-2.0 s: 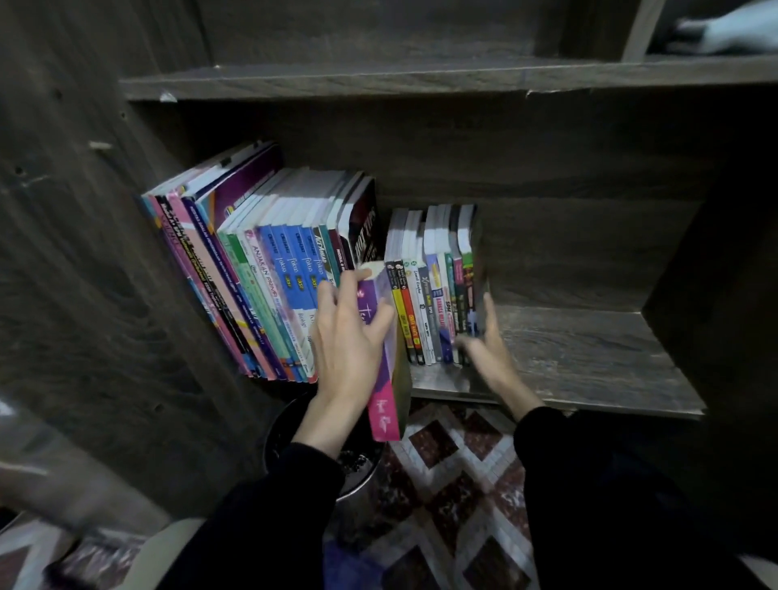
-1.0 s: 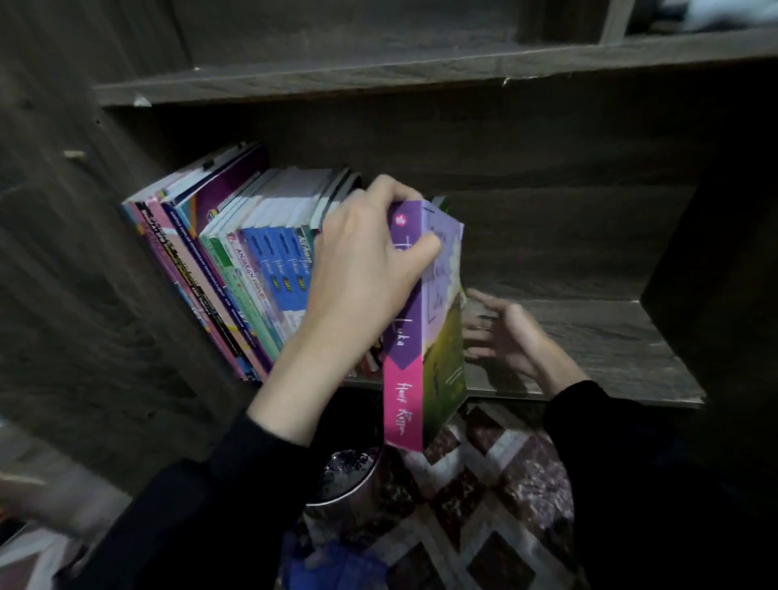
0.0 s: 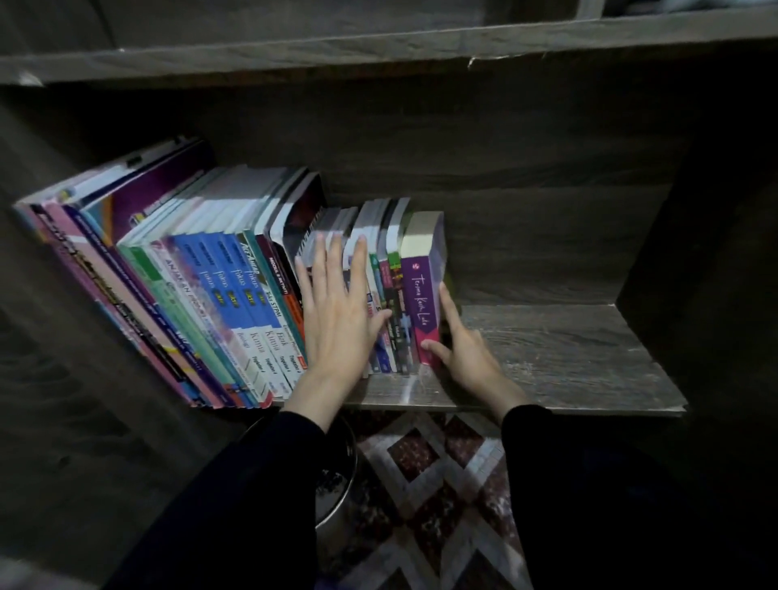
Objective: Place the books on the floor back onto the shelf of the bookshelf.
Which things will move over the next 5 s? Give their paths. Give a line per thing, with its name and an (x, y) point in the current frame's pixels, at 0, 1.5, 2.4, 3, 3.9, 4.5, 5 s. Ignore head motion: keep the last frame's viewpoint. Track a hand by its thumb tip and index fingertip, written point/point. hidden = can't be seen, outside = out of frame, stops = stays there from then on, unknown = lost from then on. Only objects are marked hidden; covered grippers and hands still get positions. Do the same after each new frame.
thick purple and pink novel: (424, 292) (424, 294) (424, 294) (446, 274) (437, 294) (421, 288) (421, 288)
thin pink and dark paperback: (390, 299) hidden (383, 305) (431, 398) (410, 305) (401, 307) (401, 307)
left hand: (386, 308)/(357, 234) (390, 312)/(374, 241) (397, 305)/(372, 242) (428, 373)/(435, 271) (413, 316)/(399, 224) (376, 315)/(342, 245) (366, 309)/(339, 236)
right hand: (420, 342)/(445, 279) (414, 299)/(388, 233) (419, 294)/(389, 231) (453, 292)/(426, 221) (444, 293)/(417, 226) (412, 292)/(386, 216) (403, 292)/(385, 220)

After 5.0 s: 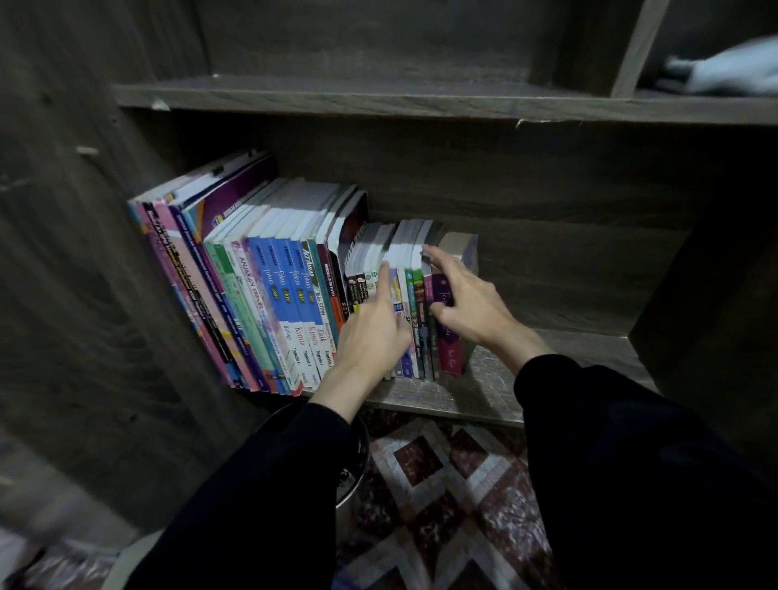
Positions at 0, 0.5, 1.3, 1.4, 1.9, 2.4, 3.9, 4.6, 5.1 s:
thin gray paperback: (382, 292) (382, 292) (388, 344) (385, 343) (427, 380) (501, 298) (462, 304) stops
left hand: (400, 317)/(384, 250) (385, 330)/(377, 257) (389, 328)/(374, 278) (392, 328)/(372, 276) (428, 324)/(415, 273) (502, 316)/(494, 264) (403, 326)/(364, 320) (430, 349)/(387, 305) (454, 330)/(391, 311)
right hand: (433, 305)/(424, 240) (428, 306)/(423, 239) (437, 308)/(425, 239) (438, 306)/(424, 238) (459, 297)/(442, 290) (482, 354)/(515, 296) (407, 388)/(407, 360) (401, 375)/(416, 366) (440, 351)/(442, 349)

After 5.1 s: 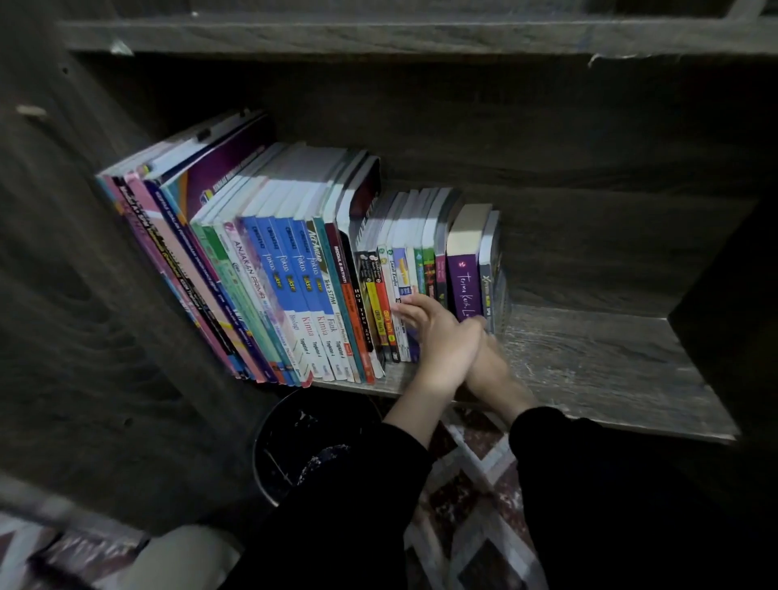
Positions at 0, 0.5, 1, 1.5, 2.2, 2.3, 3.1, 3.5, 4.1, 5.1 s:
thin gray paperback: (491, 285) (491, 285) (489, 283) (489, 279) (479, 272) stops
left hand: (482, 319)/(408, 296) (486, 329)/(409, 292) (479, 330)/(405, 289) (471, 305)/(474, 292) (415, 315)/(398, 251) (423, 312)/(399, 230) (331, 282)/(277, 202) (340, 276)/(259, 190) (235, 269)/(211, 204) (255, 337)/(213, 257)
right hand: (462, 338)/(463, 335) (468, 359)/(508, 333) (451, 338)/(497, 287) (453, 305)/(485, 216) (440, 285)/(464, 245) (440, 284)/(465, 245) (339, 268)/(354, 192) (320, 262)/(321, 193) (320, 256)/(312, 191) (218, 259)/(238, 191)

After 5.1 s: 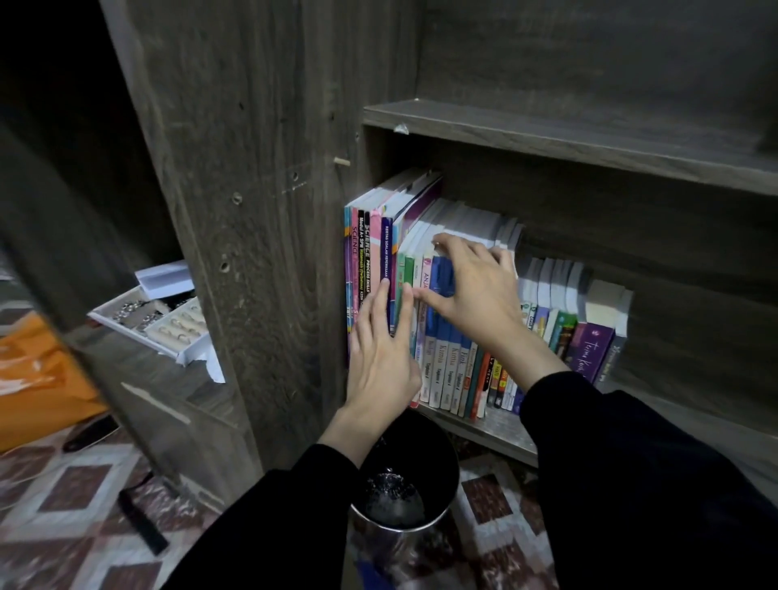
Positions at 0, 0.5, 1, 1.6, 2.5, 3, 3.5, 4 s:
pink and white workbook: (422, 314) (424, 296) (424, 303) (423, 325) (426, 328) (419, 347) (380, 427) (366, 444)
left hand: (410, 352)/(403, 282) (426, 297)/(426, 237) (433, 305)/(424, 271) (431, 310)/(413, 249) (452, 295)/(433, 257) (430, 342)/(423, 277) (403, 321)/(411, 255) (384, 319)/(409, 250)
right hand: (408, 284)/(433, 235) (441, 292)/(438, 251) (444, 296)/(438, 254) (439, 293)/(438, 256) (440, 293)/(437, 255) (440, 295)/(437, 253) (425, 298)/(408, 231) (442, 299)/(427, 242)

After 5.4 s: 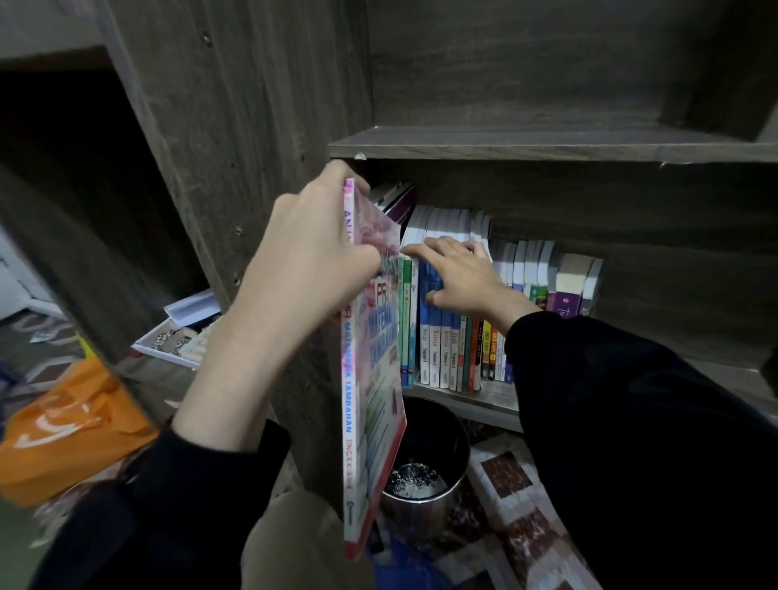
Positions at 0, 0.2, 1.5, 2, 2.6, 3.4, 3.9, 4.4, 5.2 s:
pink and white workbook: (371, 365) (372, 341) (380, 306) (390, 315) (387, 313) (394, 299) stops
left hand: (365, 240)/(369, 186) (369, 227)/(373, 176) (370, 229)/(372, 180) (385, 298)/(376, 254) (435, 379)/(378, 345) (440, 349)/(397, 333) (443, 368)/(393, 335) (440, 345)/(391, 320) (461, 282)/(449, 238)
right hand: (426, 292)/(403, 243) (428, 292)/(404, 243) (430, 291)/(405, 244) (428, 293)/(402, 246) (425, 293)/(397, 247) (396, 291)/(395, 232) (453, 375)/(478, 333) (446, 399)/(470, 337) (466, 283)/(466, 246)

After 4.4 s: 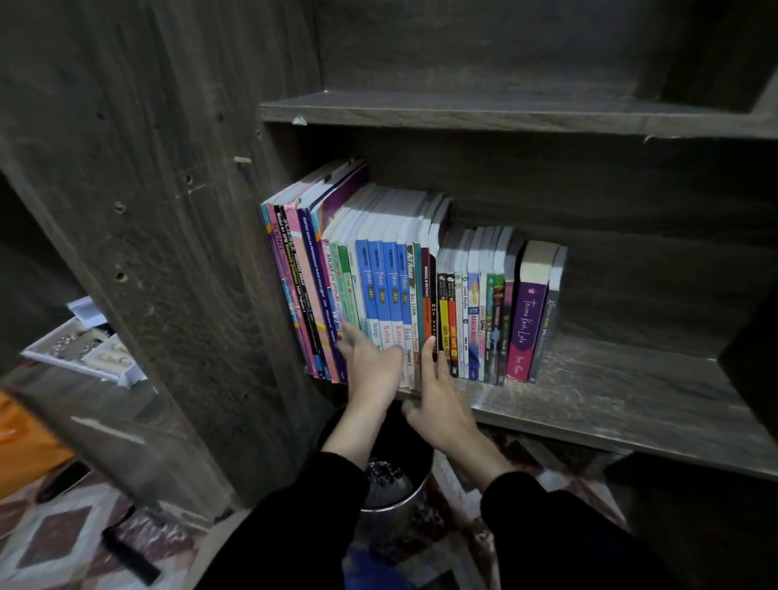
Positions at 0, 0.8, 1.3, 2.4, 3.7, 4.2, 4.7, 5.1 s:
teal textbook: (418, 310) (418, 310) (418, 310) (414, 342) (338, 370) (348, 307) (376, 317) (370, 308)
left hand: (398, 344)/(343, 316) (420, 273)/(407, 223) (421, 280)/(401, 222) (424, 317)/(402, 251) (312, 268)/(330, 180) (345, 221)/(354, 138) (381, 297)/(371, 234) (413, 382)/(360, 337)
right hand: (406, 402)/(432, 334) (427, 274)/(427, 232) (423, 280)/(427, 216) (420, 281)/(419, 237) (414, 288)/(378, 225) stops

